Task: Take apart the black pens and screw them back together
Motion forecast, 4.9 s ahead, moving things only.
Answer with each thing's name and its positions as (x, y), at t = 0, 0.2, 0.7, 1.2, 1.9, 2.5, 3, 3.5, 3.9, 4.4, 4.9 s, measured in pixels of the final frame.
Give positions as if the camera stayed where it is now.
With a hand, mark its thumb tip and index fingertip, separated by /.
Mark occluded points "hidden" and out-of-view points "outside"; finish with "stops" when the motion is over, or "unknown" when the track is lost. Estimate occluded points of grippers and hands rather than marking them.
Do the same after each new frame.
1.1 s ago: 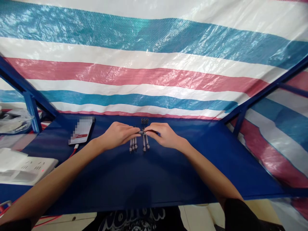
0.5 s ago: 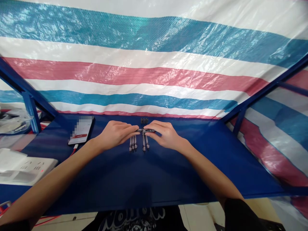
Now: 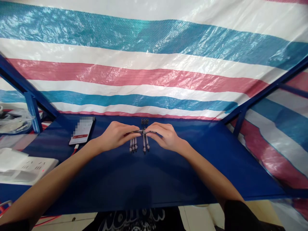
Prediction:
black pen with clear barrel: (142, 132) (142, 131) (142, 131) (142, 131) (142, 138) (141, 136) (141, 133) (139, 134) (140, 132) stops
left hand: (139, 136)/(139, 132) (139, 135)/(139, 131) (139, 135)/(139, 132) (139, 135)/(139, 132) (137, 136)/(135, 137) (137, 137)/(135, 138) (138, 133)/(133, 137) (136, 134)/(134, 135) (138, 132)/(130, 138) (137, 133)/(132, 136) (136, 133)/(134, 133)
right hand: (149, 134)/(145, 133) (148, 133)/(145, 132) (149, 133)/(145, 133) (147, 133)/(144, 130) (143, 135)/(150, 144) (141, 142)/(145, 141) (141, 135)/(143, 138) (141, 140)/(145, 136) (144, 134)/(143, 131) (145, 135)/(145, 134) (144, 133)/(148, 141)

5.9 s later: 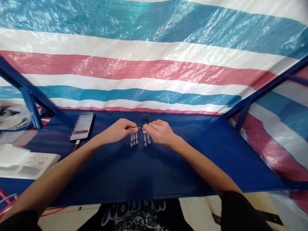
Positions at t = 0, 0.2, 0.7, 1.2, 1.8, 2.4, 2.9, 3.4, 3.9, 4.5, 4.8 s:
black pen with clear barrel: (140, 128) (141, 128) (142, 127) (141, 126) (141, 130) (141, 131) (142, 128) (142, 131) (142, 131) (135, 127) (133, 129)
left hand: (139, 129)/(128, 135) (138, 128)/(130, 134) (137, 127)/(133, 130) (137, 127)/(133, 131) (137, 129)/(131, 131) (140, 133)/(135, 137) (137, 129)/(134, 131) (136, 130)/(136, 130) (133, 128)/(135, 128) (132, 128)/(130, 131) (129, 129)/(129, 131)
right hand: (143, 131)/(146, 131) (145, 131)/(148, 132) (146, 129)/(148, 133) (144, 130)/(144, 127) (143, 131)/(149, 137) (142, 132)/(142, 132) (142, 131)/(146, 133) (143, 133)/(154, 137) (146, 129)/(158, 135) (141, 126)/(149, 132) (141, 128)/(148, 133)

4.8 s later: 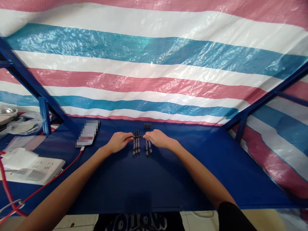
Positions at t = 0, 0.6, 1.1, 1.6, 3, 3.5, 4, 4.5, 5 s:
black pen with clear barrel: (136, 137) (126, 136) (131, 139) (132, 141) (131, 142) (131, 142) (132, 143) stops
small black pen cap: hidden (161, 125) (157, 125) (154, 125) stops
black pen with clear barrel: (149, 143) (149, 143) (149, 143) (149, 143) (149, 143) (149, 143) (149, 143) (150, 142) (150, 137)
left hand: (133, 137)/(132, 139) (126, 137)/(124, 140) (132, 139)/(127, 145) (134, 139)/(128, 145) (134, 139)/(128, 145) (133, 139)/(128, 145) (134, 139)/(128, 145) (134, 138)/(130, 142) (133, 132)/(131, 135)
right hand: (144, 136)/(150, 141) (158, 123)/(157, 126) (155, 125)/(153, 124) (154, 127)/(152, 123) (154, 125)/(151, 122) (155, 125)/(151, 122) (146, 136)/(150, 140) (144, 141)/(148, 142) (150, 134)/(153, 140)

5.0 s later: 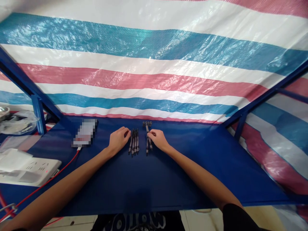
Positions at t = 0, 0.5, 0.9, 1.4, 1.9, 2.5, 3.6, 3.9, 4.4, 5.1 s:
black pen with clear barrel: (149, 135) (151, 132) (147, 131) (145, 134) (146, 130) stops
left hand: (131, 130)/(130, 134) (139, 132)/(139, 130) (136, 130)/(137, 132) (142, 136)/(141, 134) (138, 131)/(138, 129) (137, 129)/(136, 127) (138, 130)/(136, 128) (138, 130)/(134, 128) (137, 130)/(134, 130) (136, 129)/(136, 127)
right hand: (149, 133)/(151, 138) (148, 133)/(148, 133) (152, 129)/(149, 130) (147, 134)/(144, 133) (153, 126)/(154, 135) (152, 129)/(152, 129) (152, 129)/(152, 129) (152, 129)/(152, 129) (152, 128)/(152, 131) (156, 127)/(157, 135)

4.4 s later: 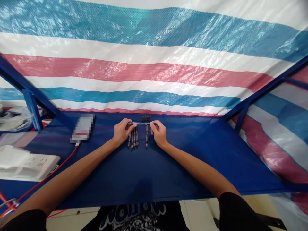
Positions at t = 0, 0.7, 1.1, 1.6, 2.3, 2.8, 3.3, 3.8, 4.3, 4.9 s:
black pen with clear barrel: (143, 124) (144, 123) (144, 123) (144, 124) (144, 125) (144, 125) (144, 125) (142, 129) (141, 129) (140, 134)
left hand: (136, 124)/(132, 124) (134, 123)/(134, 122) (132, 122)/(134, 118) (130, 122)/(134, 117) (129, 121)/(133, 116) (128, 124)/(133, 117) (131, 121)/(133, 116) (137, 130)/(139, 128) (136, 130)/(137, 131) (136, 134)/(137, 134)
right hand: (151, 122)/(150, 125) (155, 121)/(156, 129) (152, 123)/(153, 130) (150, 124)/(151, 131) (147, 127)/(149, 132) (149, 126)/(150, 131) (148, 126)/(150, 131) (145, 129)/(145, 132) (142, 131)/(143, 131) (141, 137)/(149, 140)

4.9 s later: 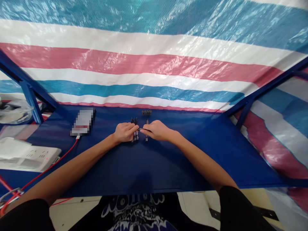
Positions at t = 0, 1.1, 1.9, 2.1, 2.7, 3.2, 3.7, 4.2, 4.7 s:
black pen with clear barrel: (140, 129) (139, 130) (140, 127) (141, 128) (141, 132) (140, 131) (140, 123) stops
left hand: (136, 129)/(138, 129) (134, 130)/(136, 128) (137, 128)/(138, 127) (137, 130)/(139, 129) (138, 133)/(138, 130) (135, 130)/(135, 127) (137, 123)/(136, 126) stops
right hand: (141, 131)/(149, 135) (139, 127)/(147, 134) (140, 130)/(145, 131) (141, 129)/(147, 133) (139, 129)/(145, 137) (137, 126)/(142, 135) (141, 127)/(142, 126) (142, 121)/(144, 129) (140, 124)/(142, 131)

